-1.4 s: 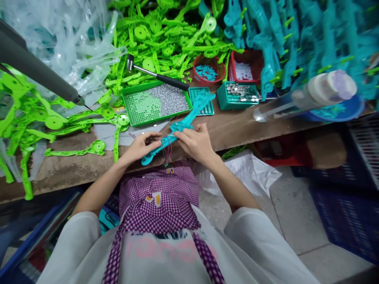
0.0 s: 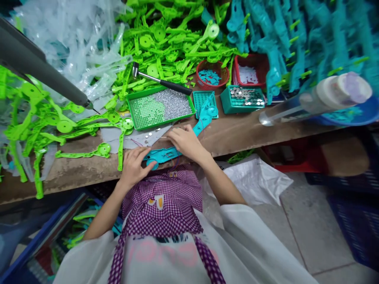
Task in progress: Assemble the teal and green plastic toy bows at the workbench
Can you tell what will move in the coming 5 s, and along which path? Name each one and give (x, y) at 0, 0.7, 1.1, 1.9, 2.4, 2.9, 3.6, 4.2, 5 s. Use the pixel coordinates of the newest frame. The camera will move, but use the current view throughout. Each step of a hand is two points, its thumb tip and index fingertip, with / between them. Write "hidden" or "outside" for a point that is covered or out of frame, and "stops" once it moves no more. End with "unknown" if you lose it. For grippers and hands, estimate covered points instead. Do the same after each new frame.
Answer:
teal plastic bow half with wires: (187, 142) (188, 136) (195, 135) (191, 140) (196, 121) (198, 118) (198, 115) (198, 115) (195, 116)
left hand: (152, 161)/(150, 149) (156, 164)/(151, 148) (165, 161)/(161, 149) (158, 169)/(163, 151) (172, 151)/(174, 134) stops
right hand: (168, 138)/(165, 140) (241, 95)/(238, 95) (242, 94)/(237, 90) (209, 143)/(209, 144) (196, 139)/(194, 140) (186, 136)/(184, 139) (184, 143)/(183, 134) (247, 98)/(247, 100) (186, 136)/(184, 136)

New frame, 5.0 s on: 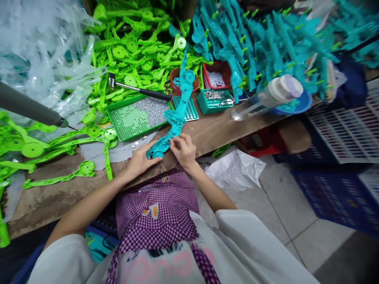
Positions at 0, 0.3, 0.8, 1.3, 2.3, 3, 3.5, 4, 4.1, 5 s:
teal plastic bow half with wires: (178, 121) (176, 120) (179, 124) (184, 131) (180, 130) (181, 133) stops
left hand: (161, 158)/(160, 140) (161, 157)/(159, 140) (160, 160)/(160, 143) (159, 163)/(160, 148) (157, 163)/(158, 147) (156, 157)/(148, 134) (138, 143)/(136, 135) (128, 133)/(127, 135) (129, 133)/(127, 135) (135, 137)/(133, 139)
right hand: (172, 141)/(171, 141) (170, 141)/(168, 140) (181, 149)/(178, 140) (200, 127)/(199, 123) (179, 137)/(177, 134) (176, 148)/(175, 151) (175, 168)/(176, 171) (173, 174)/(172, 176) (179, 160)/(175, 159) (172, 151)/(174, 153)

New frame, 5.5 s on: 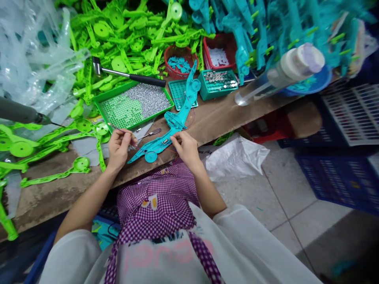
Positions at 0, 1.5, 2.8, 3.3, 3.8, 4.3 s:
left hand: (129, 134)/(130, 134) (120, 128)/(119, 130) (131, 133)/(132, 137) (135, 136)/(137, 136) (136, 136)/(138, 136) (126, 131)/(127, 128)
right hand: (171, 137)/(172, 140) (197, 135)/(196, 134) (188, 135)/(187, 137) stops

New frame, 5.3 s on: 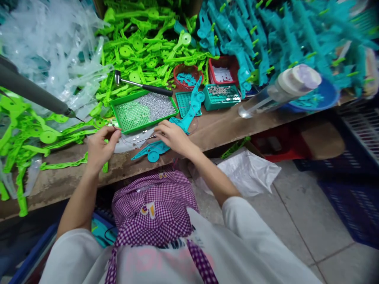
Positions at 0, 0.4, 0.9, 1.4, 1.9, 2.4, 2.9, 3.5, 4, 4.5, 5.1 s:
teal plastic bow half with wires: (183, 125) (183, 125) (183, 125) (181, 130) (181, 130) (180, 131) (180, 131) (169, 119) (162, 115) (155, 111) (175, 126)
small metal screwdriver: (149, 138) (159, 136) (173, 134) (184, 145) (179, 144) (182, 142) (183, 143) hidden hidden hidden hidden
left hand: (121, 134)/(120, 133) (106, 173)/(108, 177) (162, 133)/(157, 122) (168, 150)/(167, 139) (169, 151)/(167, 139) (169, 150)/(169, 139) (168, 149)/(167, 140) (158, 137)/(160, 130) unknown
right hand: (160, 135)/(157, 136) (156, 134)/(156, 135) (180, 138)/(176, 136) (187, 146)/(182, 145) (181, 144)/(182, 147) (185, 141)/(183, 143) (185, 144)/(181, 144) (173, 135)/(172, 134) (169, 132)/(170, 132) (192, 116)/(189, 116) (174, 126)/(178, 124)

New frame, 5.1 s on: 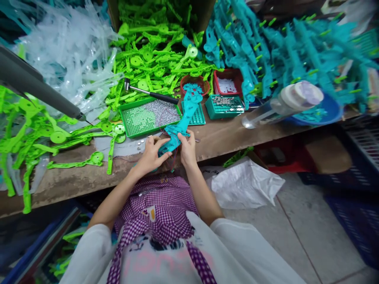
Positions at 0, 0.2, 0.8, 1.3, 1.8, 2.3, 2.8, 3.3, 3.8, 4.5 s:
teal plastic bow half with wires: (179, 131) (183, 127) (187, 124) (185, 108) (183, 120) (177, 124) (174, 126) (174, 127) (174, 127) (175, 133)
left hand: (169, 152)/(169, 140) (149, 142)/(147, 135) (132, 148)/(137, 144) (125, 152)/(126, 150) (131, 153)/(124, 145) (161, 164)/(156, 156) (157, 164)/(151, 158) (157, 163)/(149, 158) (157, 163)/(148, 157) (153, 159)/(150, 153)
right hand: (178, 132)/(182, 129) (181, 129)/(185, 125) (188, 126)/(192, 118) (188, 110)/(187, 102) (182, 119)/(186, 115) (177, 124)/(181, 121) (172, 129)/(180, 121) (170, 133)/(182, 122) (171, 133)/(182, 122) (177, 134)/(180, 132)

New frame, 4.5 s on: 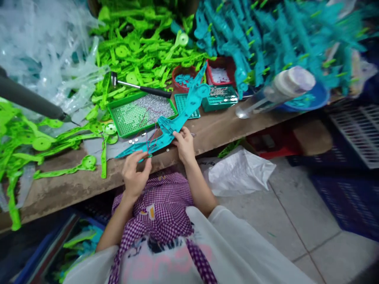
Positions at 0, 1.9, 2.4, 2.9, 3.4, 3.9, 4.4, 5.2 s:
left hand: (149, 159)/(146, 153) (166, 171)/(166, 167) stops

